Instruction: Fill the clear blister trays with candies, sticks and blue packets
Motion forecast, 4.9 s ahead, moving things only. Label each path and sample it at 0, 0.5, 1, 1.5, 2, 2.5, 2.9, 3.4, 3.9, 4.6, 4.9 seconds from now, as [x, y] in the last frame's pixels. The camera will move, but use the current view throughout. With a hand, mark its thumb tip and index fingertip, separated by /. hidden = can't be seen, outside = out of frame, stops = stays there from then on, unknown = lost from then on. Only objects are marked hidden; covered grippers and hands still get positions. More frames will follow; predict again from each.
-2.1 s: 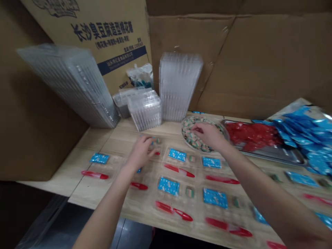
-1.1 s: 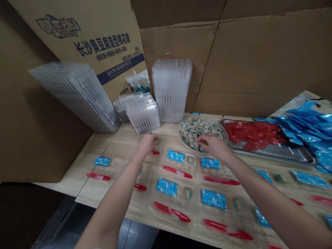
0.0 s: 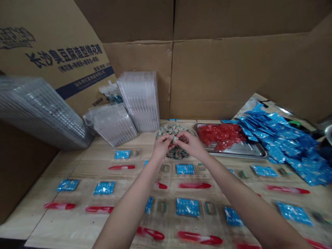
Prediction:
small green-and-tan candy packets: [175, 140] [176, 141] [176, 142] [174, 142] [169, 141] [179, 143] [177, 145] [175, 147] [174, 146] [169, 149] [167, 150]
left hand: [175, 136]/[174, 138] [172, 137]/[172, 139] [174, 137]/[174, 139] [174, 138]/[174, 139] [166, 135]/[167, 136] [177, 142]/[177, 142] [172, 142]/[172, 143] [174, 143]/[173, 146] [172, 143]/[171, 146] [168, 149]/[168, 147] [168, 149]/[167, 148]
right hand: [176, 142]/[177, 140] [181, 141]/[181, 142] [179, 140]/[181, 139] [174, 141]/[176, 139] [181, 141]/[182, 140] [180, 141]/[180, 140] [180, 144]/[179, 142] [176, 146]/[177, 142] [175, 143]/[176, 140] [171, 147]/[172, 146] [168, 149]/[170, 149]

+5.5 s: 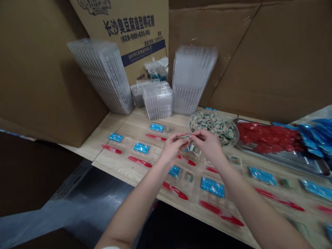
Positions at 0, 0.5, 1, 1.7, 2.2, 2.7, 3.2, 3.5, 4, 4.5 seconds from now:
small green-and-tan candy packets: [187, 138] [178, 139] [155, 146] [156, 150] [156, 149] [156, 149] [155, 147] [155, 148] [153, 148] [157, 149]
clear blister tray with blue packet and red stick: [143, 154] [143, 154] [143, 154] [143, 154] [143, 154] [143, 154] [150, 154] [150, 154] [148, 154] [147, 155]
left hand: [189, 138]/[187, 135] [177, 137]/[176, 136] [140, 145]/[140, 143] [138, 150]/[139, 147] [138, 150]/[139, 147] [138, 150]/[139, 148] [150, 146]/[153, 144] [148, 149]/[152, 146] [147, 149]/[150, 147] [143, 146]/[146, 144]
right hand: [191, 136]/[192, 137] [179, 135]/[182, 137] [156, 146]/[154, 143] [157, 148]/[155, 147] [156, 148]/[156, 150] [155, 148]/[156, 149] [159, 147]/[157, 148] [157, 147]/[154, 146] [156, 146]/[155, 145] [194, 129]/[192, 127]

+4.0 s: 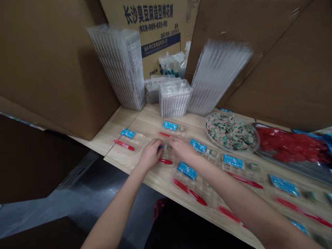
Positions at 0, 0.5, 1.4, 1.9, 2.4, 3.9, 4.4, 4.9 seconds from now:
small green-and-tan candy packets: hidden hidden [237, 128] [238, 127] [235, 130] [227, 131] [220, 133] [187, 138]
left hand: [162, 149]/[165, 147] [159, 145]/[162, 143] [242, 128]/[240, 125] [239, 126]/[239, 124] [236, 129]/[236, 125] [234, 132]/[232, 129] [227, 133]/[220, 129] [190, 138]/[188, 135]
right hand: [171, 145]/[169, 145] [213, 131]/[210, 129] [247, 127]/[245, 130] [244, 127]/[248, 130] [238, 131]/[244, 136] [232, 131]/[232, 131] [241, 134]/[240, 135] [189, 138]/[189, 136]

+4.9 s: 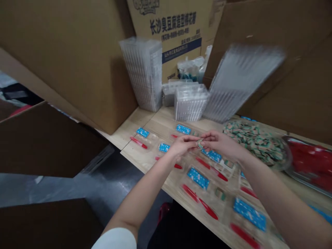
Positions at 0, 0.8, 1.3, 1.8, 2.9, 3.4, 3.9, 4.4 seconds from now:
small green-and-tan candy packets: [200, 144] [168, 140] [154, 139] stops
left hand: [203, 144]/[201, 140] [140, 139]/[142, 137] [140, 139]/[142, 137] [143, 136]/[146, 136] [166, 170]/[166, 162] [197, 212]/[202, 197] [211, 181]/[216, 174] [249, 191]/[261, 193]
right hand: [202, 144]/[202, 141] [154, 135]/[154, 137] [153, 135]/[153, 137] [178, 139]/[177, 140] outside unknown

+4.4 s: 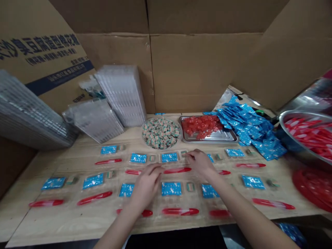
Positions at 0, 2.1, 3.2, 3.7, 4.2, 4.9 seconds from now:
clear plastic blister lid: hidden [60, 86] [163, 128] [155, 127] [145, 127] [119, 137]
small stack of clear plastic lids: hidden hidden hidden [81, 105] [62, 75] [147, 160]
left hand: [158, 175]/[165, 170] [35, 89]/[44, 91] [114, 137]/[112, 133] [75, 116]/[78, 109] [48, 89]/[50, 88] [133, 187]/[123, 146]
right hand: [189, 155]/[186, 156] [168, 144]/[166, 142] [179, 122]/[180, 121] unknown

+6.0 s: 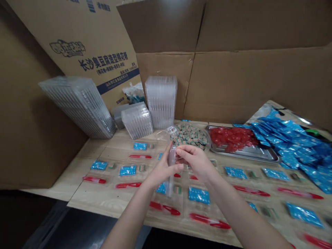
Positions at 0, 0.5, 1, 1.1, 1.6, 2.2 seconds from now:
small stack of clear plastic lids: [172, 166] [169, 144] [181, 147] [180, 146] [170, 135] [180, 136]
clear plastic blister lid: hidden [192, 133] [200, 128] [200, 128] hidden hidden
left hand: [184, 166]/[172, 142] [179, 143]/[165, 126] [192, 145]/[179, 130] [190, 143]/[179, 129] [177, 136]/[164, 124] [188, 136]/[174, 118]
right hand: [177, 150]/[174, 153] [197, 126]/[199, 128] [191, 133]/[188, 135] [190, 133]/[188, 135] [202, 122]/[203, 124] [189, 123]/[188, 126]

